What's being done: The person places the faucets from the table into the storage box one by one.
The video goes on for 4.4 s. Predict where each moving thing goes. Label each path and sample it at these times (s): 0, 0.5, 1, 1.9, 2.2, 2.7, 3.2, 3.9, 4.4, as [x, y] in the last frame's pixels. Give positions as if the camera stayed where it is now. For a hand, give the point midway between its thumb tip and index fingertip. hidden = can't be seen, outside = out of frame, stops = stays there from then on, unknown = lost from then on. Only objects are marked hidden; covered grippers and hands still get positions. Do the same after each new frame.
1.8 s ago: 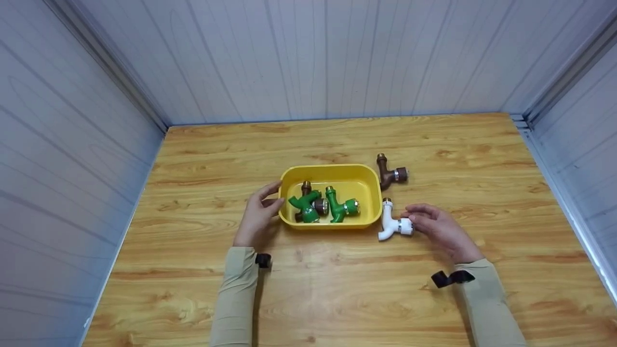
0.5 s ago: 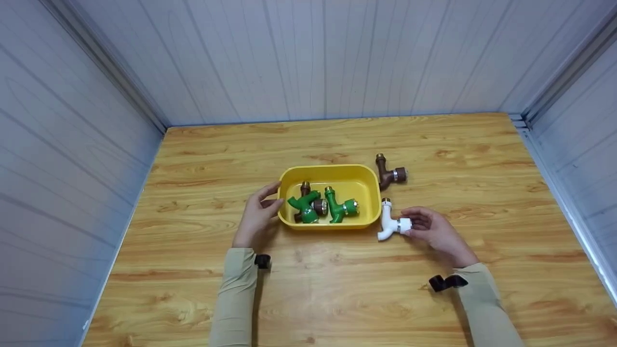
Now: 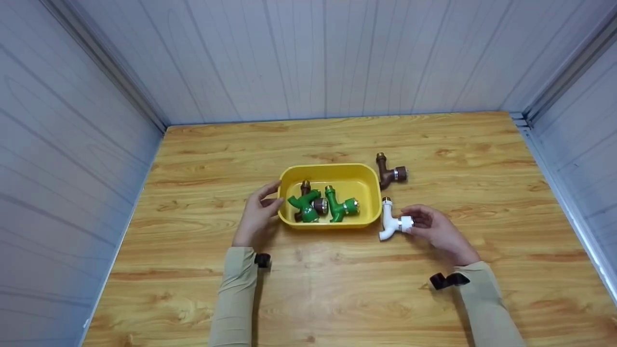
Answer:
white faucet: [393, 224] [394, 223] [394, 223] [394, 222] [395, 222] [399, 222] [405, 217] [404, 212] [399, 206]
right hand: [401, 219] [401, 218] [401, 219] [403, 219] [404, 219] [410, 218] [416, 214] [417, 209] [412, 203]

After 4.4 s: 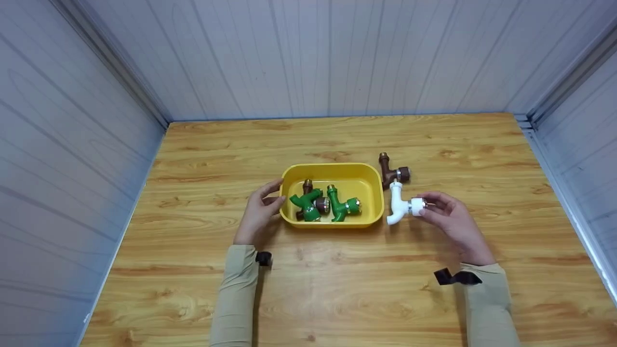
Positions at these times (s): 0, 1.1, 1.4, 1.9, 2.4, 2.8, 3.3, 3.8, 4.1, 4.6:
white faucet: [402, 206] [375, 201] [373, 202] [368, 200] [357, 203] [353, 201] [348, 201] [346, 202] [344, 203] [340, 204]
right hand: [415, 203] [388, 197] [385, 197] [380, 196] [369, 198] [366, 197] [360, 197] [355, 197] [353, 197] [349, 198]

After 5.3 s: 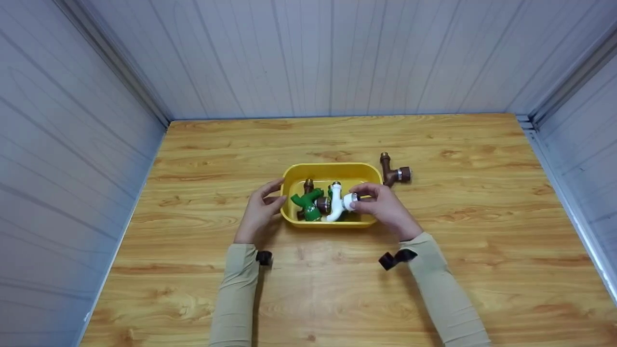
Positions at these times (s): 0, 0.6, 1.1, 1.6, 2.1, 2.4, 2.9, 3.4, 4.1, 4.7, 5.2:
right hand: [347, 198] [345, 199] [345, 200] [346, 200] [350, 191] [353, 188] [356, 186] [361, 186] [367, 185] [379, 180] [396, 179]

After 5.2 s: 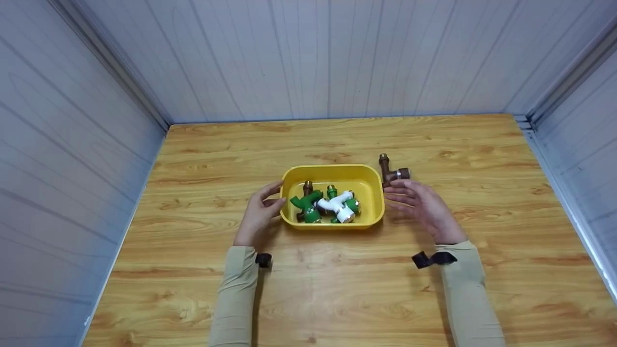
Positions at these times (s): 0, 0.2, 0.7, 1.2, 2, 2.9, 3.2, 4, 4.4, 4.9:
right hand: [395, 181] [404, 181] [420, 181] [423, 180] [420, 171] [412, 165] [412, 164] [404, 169] stops

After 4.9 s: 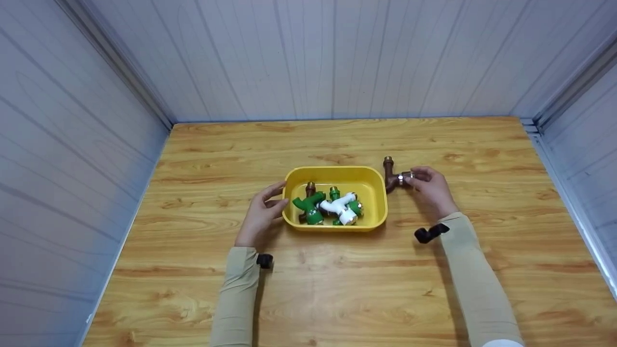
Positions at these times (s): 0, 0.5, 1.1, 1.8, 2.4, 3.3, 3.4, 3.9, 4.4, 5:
brown faucet: [394, 178] [394, 180] [394, 181] [402, 186] [412, 185] [396, 181] [392, 182] [376, 188] [363, 190] [352, 193]
right hand: [406, 173] [405, 174] [406, 176] [415, 180] [424, 178] [411, 173] [408, 173] [391, 179] [376, 181] [365, 183]

